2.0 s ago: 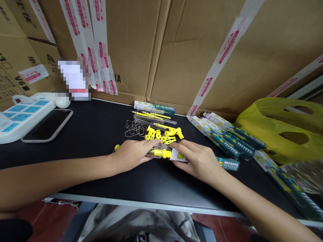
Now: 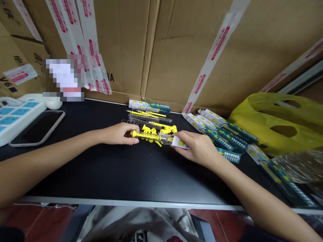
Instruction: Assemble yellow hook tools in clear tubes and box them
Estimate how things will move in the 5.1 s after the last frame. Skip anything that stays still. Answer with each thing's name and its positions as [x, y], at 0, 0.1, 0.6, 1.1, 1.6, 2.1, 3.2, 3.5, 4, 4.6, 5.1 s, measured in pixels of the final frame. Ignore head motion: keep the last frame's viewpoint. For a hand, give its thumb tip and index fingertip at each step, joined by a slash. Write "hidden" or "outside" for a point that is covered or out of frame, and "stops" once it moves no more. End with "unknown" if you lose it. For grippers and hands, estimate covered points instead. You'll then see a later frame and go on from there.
assembled yellow hook tool in clear tube: [156, 138] [158, 137] [153, 163] [157, 157] [158, 160] hidden hidden hidden hidden hidden hidden
long white and green box: [207, 149] [206, 150] [193, 166] [194, 162] [193, 165] [192, 163] [181, 158] stops
left hand: [139, 142]/[134, 141] [140, 138]/[133, 140] [157, 169]/[150, 164] [152, 157]/[154, 156] [154, 161]/[155, 161] [155, 157]/[157, 154] [152, 150]/[152, 152] [152, 151]/[153, 154] [149, 151]/[154, 137] [150, 155]/[149, 153] [152, 150]/[147, 146]
right hand: [175, 146]/[174, 139] [175, 145]/[175, 138] [159, 170]/[158, 160] [163, 164]/[160, 154] [160, 168]/[158, 156] [165, 164]/[163, 154] [164, 163]/[165, 150] [163, 162]/[164, 149] [165, 159]/[166, 146] [164, 163]/[164, 150] [164, 162]/[164, 149]

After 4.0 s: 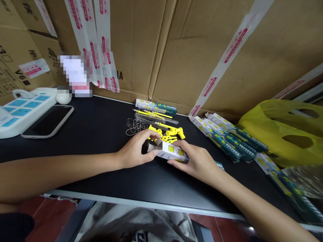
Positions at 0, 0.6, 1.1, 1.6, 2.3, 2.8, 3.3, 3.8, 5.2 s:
long white and green box: [188, 157] [188, 159] [188, 158] [194, 162] [186, 158] [186, 155] [196, 103] [166, 101] [156, 105]
left hand: [156, 151]/[161, 138] [156, 155]/[155, 153] [159, 151]/[154, 146] [161, 150]/[153, 152] [161, 159]/[159, 151] [158, 154]/[162, 145] [164, 114]/[161, 108] [162, 114]/[156, 110] [174, 123]/[171, 120]
right hand: [171, 161]/[173, 147] [170, 164]/[170, 151] [170, 163]/[170, 150] [171, 159]/[170, 150] [181, 164]/[183, 144] [203, 166]/[204, 158] [204, 121]/[206, 121] [179, 111]/[181, 108] [191, 115]/[189, 113]

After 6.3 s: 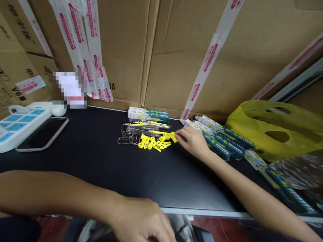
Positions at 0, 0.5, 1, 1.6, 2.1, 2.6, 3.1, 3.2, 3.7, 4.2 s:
yellow rod with spring: hidden hidden hidden [165, 130] [163, 155] [164, 172] [163, 163] [162, 160] [162, 157] [162, 157]
right hand: [177, 135]/[176, 135] [173, 138]/[170, 136] [166, 132]/[165, 130] [167, 133]/[167, 132] [176, 143]/[171, 144] [162, 147]/[158, 141] [160, 144]/[158, 140] [161, 144]/[159, 141] [162, 144]/[161, 144] [162, 142]/[159, 142]

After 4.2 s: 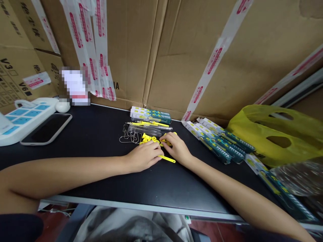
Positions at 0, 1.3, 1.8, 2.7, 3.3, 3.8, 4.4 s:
yellow rod with spring: [163, 157] [155, 148] [155, 148] [155, 150] [155, 153] [165, 162] [164, 171]
small yellow cap: hidden [171, 147] [173, 145] [160, 149] hidden hidden hidden
left hand: [162, 158]/[161, 158] [159, 150]/[161, 149] [159, 150]/[161, 149] [163, 157]/[162, 147] [162, 156]/[162, 154] [163, 165]/[162, 162] [163, 174]/[161, 169]
right hand: [163, 142]/[161, 142] [170, 150]/[168, 146] [171, 148]/[171, 142] [172, 147]/[171, 153] [166, 151]/[168, 158] [172, 151]/[172, 160] [134, 136]/[135, 135]

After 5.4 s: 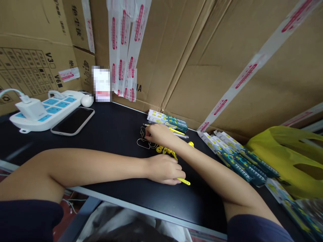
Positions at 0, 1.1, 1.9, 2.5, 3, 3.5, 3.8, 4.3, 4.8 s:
yellow rod with spring: [181, 179] [182, 165] [181, 164] [175, 160] [176, 161] [173, 165] stops
metal wire hook: hidden [189, 151] [187, 160] [191, 160] [186, 163] [183, 168] [183, 168] [180, 169] [180, 170]
left hand: [180, 183]/[177, 178] [180, 168]/[180, 166] [181, 160]/[178, 164] [182, 164]/[176, 162] [179, 164]/[174, 163] [180, 167]/[176, 169] [180, 169]/[176, 171] [179, 170]/[173, 173] [178, 170]/[173, 174]
right hand: [147, 136]/[149, 136] [185, 149]/[191, 147] [181, 166]/[184, 167] [182, 163]/[184, 162] [185, 162]/[188, 167] [187, 167]/[190, 172] [185, 169]/[189, 173] [182, 170]/[182, 174] [181, 172]/[183, 174]

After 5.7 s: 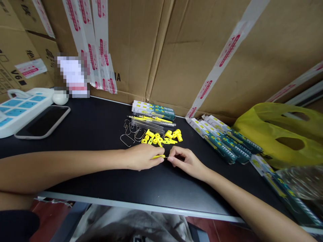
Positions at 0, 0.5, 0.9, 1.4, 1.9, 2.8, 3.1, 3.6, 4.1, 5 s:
metal wire hook: [167, 158] [166, 161] [161, 164] [160, 166] [162, 165] stops
left hand: [164, 160]/[158, 162] [162, 162]/[157, 162] [162, 163]/[157, 164] [161, 164]/[156, 164] [163, 164]/[156, 166] [163, 161]/[157, 164] [163, 160]/[157, 166] [166, 159]/[165, 168] [166, 158]/[162, 163] [165, 161]/[161, 162]
right hand: [168, 157]/[172, 162] [167, 160]/[171, 165] [166, 161]/[173, 164] [166, 165]/[171, 169] [166, 160]/[174, 166] [163, 158]/[171, 165] [165, 158]/[173, 165] [167, 157]/[174, 164] [167, 154]/[174, 162] [165, 157]/[172, 164]

